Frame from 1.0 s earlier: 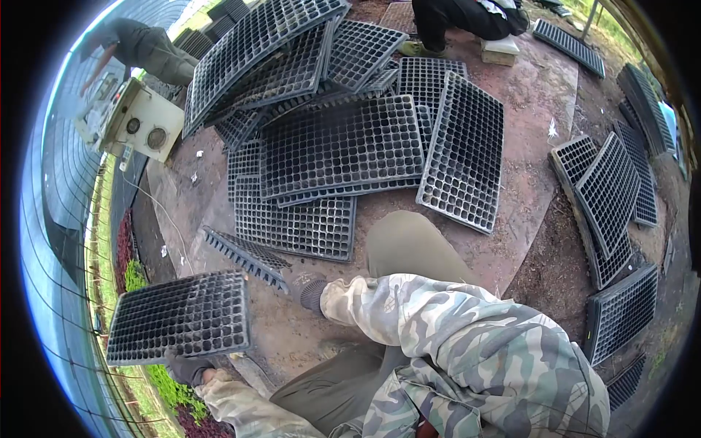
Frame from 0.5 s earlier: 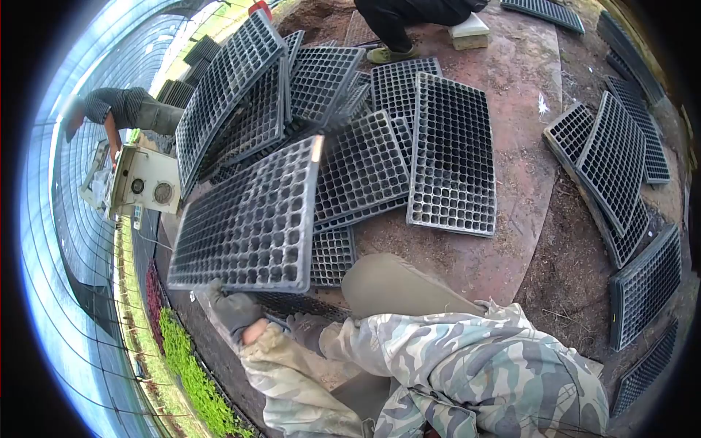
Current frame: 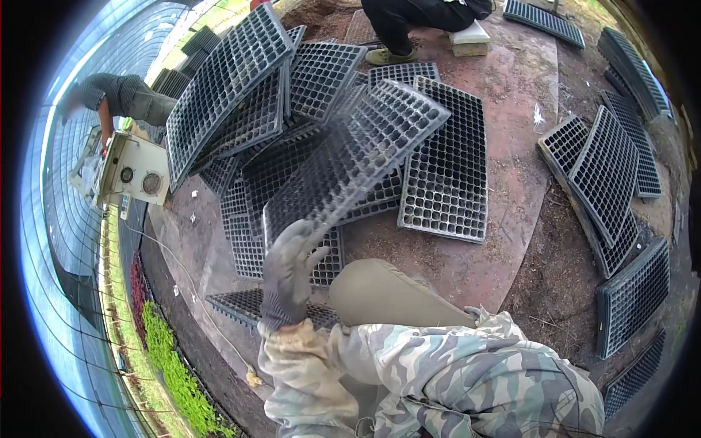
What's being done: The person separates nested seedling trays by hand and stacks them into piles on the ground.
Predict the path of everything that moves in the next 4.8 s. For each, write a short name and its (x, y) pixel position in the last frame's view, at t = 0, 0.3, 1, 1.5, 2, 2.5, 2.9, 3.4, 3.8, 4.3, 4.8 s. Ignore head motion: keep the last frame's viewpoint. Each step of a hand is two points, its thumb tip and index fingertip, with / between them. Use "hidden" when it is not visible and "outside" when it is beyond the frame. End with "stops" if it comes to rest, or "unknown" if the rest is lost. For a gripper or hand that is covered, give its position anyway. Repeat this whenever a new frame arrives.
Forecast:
black plastic seedling tray: (353, 159) (361, 192) stops
black plastic seedling tray: (254, 306) (265, 302) (269, 308) (285, 304) (286, 308) (279, 307) (285, 315) (281, 316) (283, 309) (242, 318) (174, 246)
black plastic seedling tray: (250, 312) (255, 314) (255, 325) (268, 331) (270, 329) (269, 321) (277, 334) (280, 350) (276, 351) (257, 355) (276, 370)
left hand: (292, 244)/(298, 229) (294, 348)/(289, 341) (303, 351)/(301, 340) (295, 344)/(297, 339) (302, 334)/(296, 330) (297, 332)/(281, 337) (299, 339)/(283, 338) (292, 361)/(276, 355) (292, 362)/(280, 359) (288, 365)/(271, 371) (262, 362)/(268, 349)
right hand: (278, 326)/(280, 318) (277, 333)/(279, 324) (279, 334)/(282, 324) (280, 332)/(281, 318) (300, 344)/(302, 332) (302, 334)/(305, 323) (303, 330)/(307, 317) (293, 330)/(298, 318) (295, 335)/(304, 327) (284, 346)/(280, 331) (192, 283)/(195, 268)

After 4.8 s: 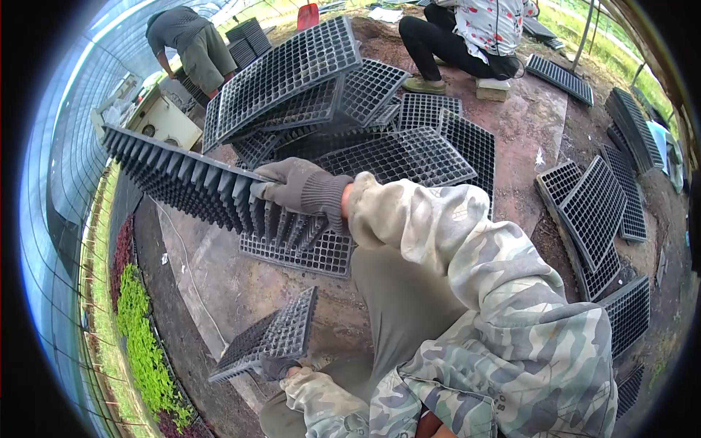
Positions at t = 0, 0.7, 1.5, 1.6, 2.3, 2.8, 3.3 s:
black plastic seedling tray: (208, 186) (369, 187) (376, 187) stops
black plastic seedling tray: (268, 337) (239, 327) (268, 35) (295, 29) (286, 81) (295, 125) (335, 181)
left hand: (258, 324)/(266, 315) (226, 358)/(231, 340) (235, 72)/(246, 67) (262, 61)/(269, 65) (272, 228)/(282, 222) (280, 276)/(300, 278) (278, 259)/(290, 248)
right hand: (256, 192)/(255, 187) (435, 194)/(410, 183) (467, 233)/(471, 211) (475, 242)/(480, 223) (328, 151)/(333, 140) (288, 182)/(296, 157) (313, 251)/(321, 237)

